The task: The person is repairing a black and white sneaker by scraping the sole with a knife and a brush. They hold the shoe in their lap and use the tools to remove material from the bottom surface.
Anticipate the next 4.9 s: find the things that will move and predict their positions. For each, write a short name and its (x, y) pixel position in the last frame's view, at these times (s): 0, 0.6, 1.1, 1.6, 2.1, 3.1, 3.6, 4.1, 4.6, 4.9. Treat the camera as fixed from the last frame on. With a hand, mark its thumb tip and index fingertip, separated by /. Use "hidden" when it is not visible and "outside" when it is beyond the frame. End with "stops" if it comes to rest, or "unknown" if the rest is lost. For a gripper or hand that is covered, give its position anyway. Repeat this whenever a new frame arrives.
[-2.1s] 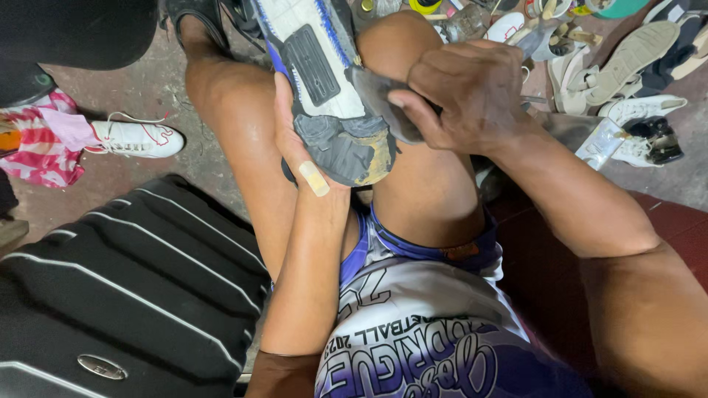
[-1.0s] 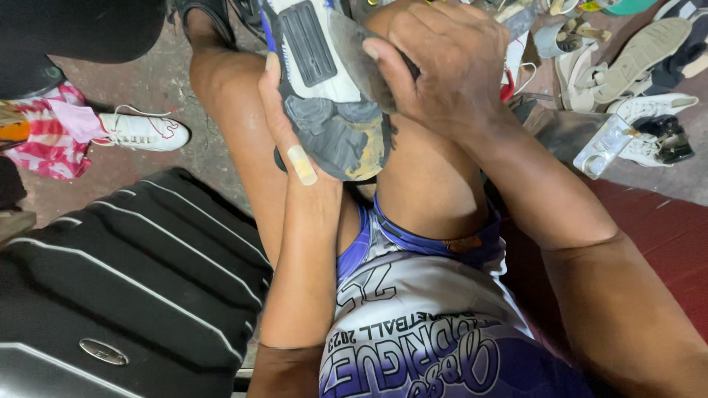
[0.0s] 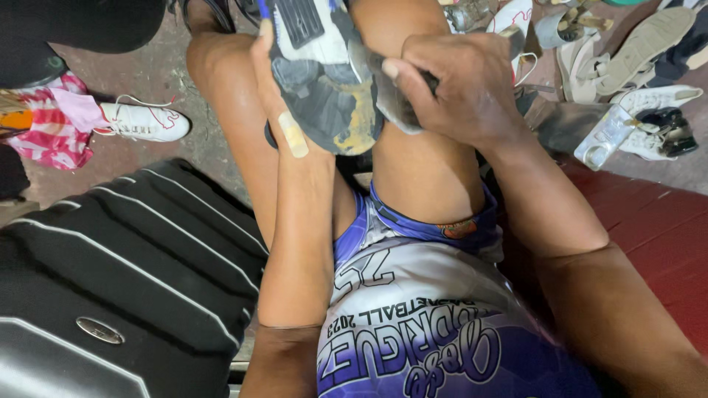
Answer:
black and white sneaker with blue trim: (312, 44) (319, 56) (332, 56) (329, 48) (325, 57) (337, 59) (335, 65) (335, 61) (287, 65) (267, 145)
wide curved metal knife: (398, 88) (364, 60) (377, 94) (383, 89) (341, 63) (364, 54) (358, 67) (384, 111) (442, 53) (533, 59)
left hand: (253, 26)/(309, 0) (288, 34)/(321, 15) (294, 25)/(326, 19) (295, 21)/(324, 12) (286, 28)/(318, 20) (291, 19)/(318, 8) (294, 23)/(321, 7) (292, 21)/outside (284, 116)/(264, 51) (317, 185)/(282, 97)
right hand: (390, 67)/(431, 86) (374, 39)/(404, 61) (382, 77)/(414, 87) (390, 67)/(413, 85) (354, 43)/(375, 56) (381, 35)/(382, 46) (372, 62)/(396, 72) (386, 86)/(413, 95) (465, 30)/(469, 55) (624, 33)/(488, 45)

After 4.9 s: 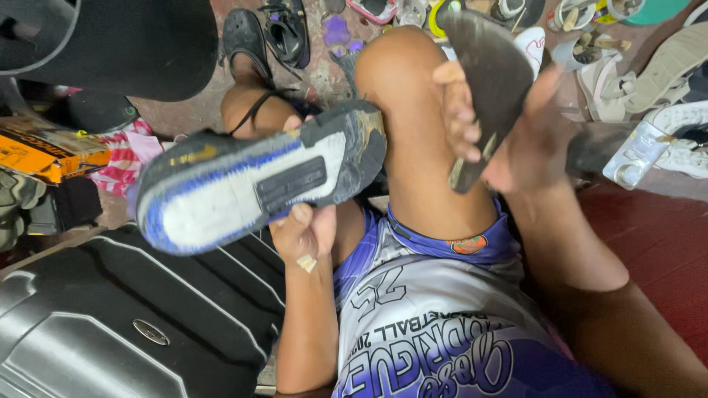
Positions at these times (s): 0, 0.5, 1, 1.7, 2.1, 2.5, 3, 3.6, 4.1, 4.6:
black and white sneaker with blue trim: (263, 177) (325, 265) (334, 277) (330, 255) (339, 247) (343, 246) (342, 239) (342, 242) (338, 246) (342, 241)
wide curved metal knife: (485, 91) (403, 156) (364, 185) (363, 180) (366, 189) (358, 188) (359, 190) (363, 211) stops
left hand: (306, 209)/(277, 135) (337, 250)/(329, 209) (201, 283)/(190, 269) (329, 230)/(313, 216) (341, 218)/(328, 209) (341, 217)/(331, 206) (339, 209)/(342, 209) (337, 212)/(342, 205) (337, 217)/(343, 210) (337, 209)/(343, 207)
right hand: (553, 66)/(448, 81) (377, 191)/(378, 156) (363, 219)/(351, 185) (374, 214)/(380, 179) (392, 206)/(379, 187) (378, 197)/(377, 185) (361, 202)/(372, 208) (344, 274)/(361, 258) (336, 270)/(357, 255) (352, 278)/(367, 265)

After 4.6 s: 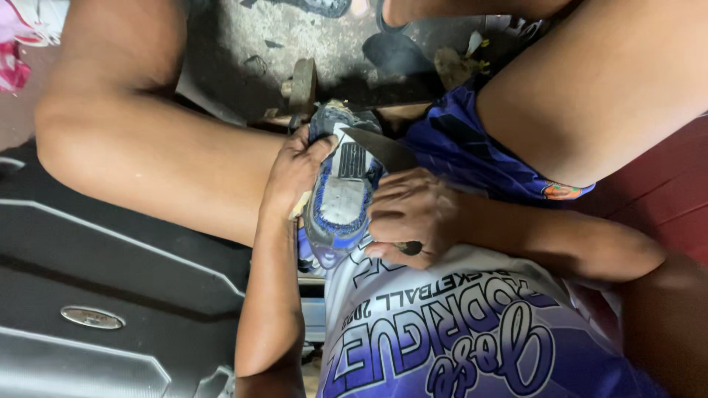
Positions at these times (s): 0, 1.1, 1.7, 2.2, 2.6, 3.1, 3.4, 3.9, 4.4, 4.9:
black and white sneaker with blue trim: (343, 179) (349, 187) (351, 187) (348, 186) (344, 182) (345, 190) (349, 184) (348, 186) (353, 182) (354, 188)
wide curved metal knife: (387, 155) (390, 156) (380, 149) (393, 148) (382, 140) (380, 132) (387, 143) (367, 125) (394, 138) (383, 92)
left hand: (334, 136)/(340, 131) (345, 144)/(350, 140) (354, 152)/(356, 143) (348, 142)/(354, 138) (345, 141)/(352, 131) (354, 147)/(356, 137) (353, 147)/(356, 133) (354, 146)/(356, 126) (354, 142)/(357, 130) (355, 155)/(358, 132)
right hand: (377, 256)/(394, 236) (383, 198)/(402, 193) (377, 173)/(377, 172) (403, 178)/(420, 189) (372, 164)/(382, 168) (394, 141)/(403, 160) (396, 160)/(395, 166) (390, 75)/(405, 118) (355, 130)/(364, 141) (352, 83)/(362, 110)

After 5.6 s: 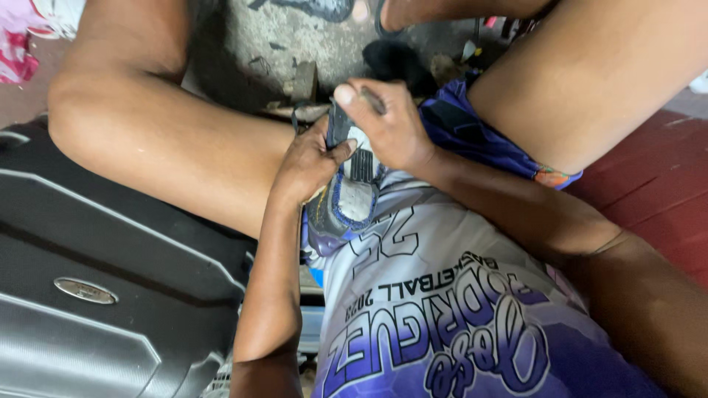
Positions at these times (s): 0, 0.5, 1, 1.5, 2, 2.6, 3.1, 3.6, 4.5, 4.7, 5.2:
black and white sneaker with blue trim: (352, 179) (345, 179) (350, 173) (347, 163) (328, 193) (348, 205) (336, 207) (340, 176) (342, 176) (334, 176) (333, 202)
wide curved metal knife: (372, 101) (353, 75) (379, 99) (406, 27) (412, 93) (406, 53) (393, 77) (382, 67) (376, 57) (393, 46) (392, 118)
left hand: (353, 143)/(350, 115) (348, 144)/(346, 117) (352, 132)/(348, 107) (349, 135)/(349, 104) (323, 181)/(311, 126) (344, 199)/(326, 137) (339, 194)/(307, 136) (347, 144)/(335, 110) (348, 143)/(340, 111) (332, 153)/(320, 103) (332, 196)/(306, 131)
right hand: (341, 93)/(358, 112) (346, 14)/(356, 51) (349, 86)/(361, 107) (386, 12)/(380, 31) (369, 135)/(361, 74) (372, 42)/(372, 55) (354, 79)/(344, 72) (370, 6)/(365, 47) (343, 13)/(344, 51) (346, 59)/(354, 55) (336, 168)/(339, 130)

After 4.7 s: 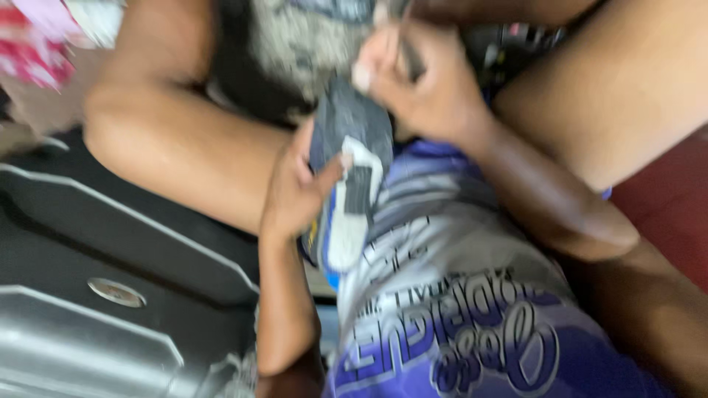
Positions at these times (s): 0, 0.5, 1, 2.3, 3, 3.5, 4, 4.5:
black and white sneaker with blue trim: (348, 179) (348, 200) (353, 199) (354, 186) (355, 182) (356, 179) (355, 176) (353, 183)
wide curved metal knife: (409, 61) (407, 122) (410, 126) (401, 91) (364, 50) (363, 56) (356, 38) (356, 47)
left hand: (348, 158)/(339, 111) (347, 195)/(326, 134) (354, 199)/(329, 141) (358, 154)/(342, 125) (359, 150)/(340, 121) (359, 149)/(342, 115) (356, 143)/(343, 118) (354, 149)/(337, 115)
right hand: (367, 71)/(374, 67) (354, 166)/(358, 131) (370, 159)/(368, 134) (414, 26)/(401, 59) (350, 31)/(351, 69) (353, 15)/(353, 52) (339, 23)/(339, 48) (343, 30)/(343, 57)

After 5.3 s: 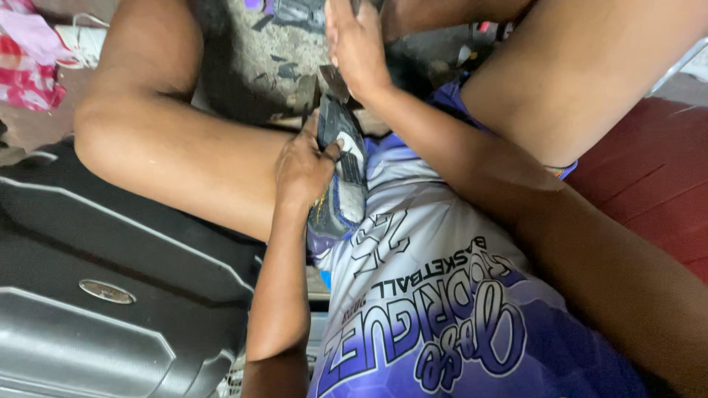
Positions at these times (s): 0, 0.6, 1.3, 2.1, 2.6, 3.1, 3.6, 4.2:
black and white sneaker with blue trim: (343, 175) (305, 187) (345, 170) (349, 179) (351, 177) (350, 171) (339, 174) (318, 219)
wide curved metal knife: (337, 69) (354, 51) (335, 105) (333, 111) (336, 104) (337, 107) (335, 118) (349, 132)
left hand: (339, 143)/(315, 110) (298, 172)/(270, 116) (297, 166)/(266, 126) (298, 154)/(285, 146) (297, 154)/(279, 143) (308, 146)/(292, 143) (291, 142)/(276, 146) (290, 196)/(270, 197)
right hand: outside/(332, 26) (311, 60)/(318, 48) (325, 148)/(282, 88) (317, 167)/(269, 103) (327, 155)/(286, 97) (334, 153)/(284, 89) (329, 158)/(276, 81) (322, 168)/(275, 96)

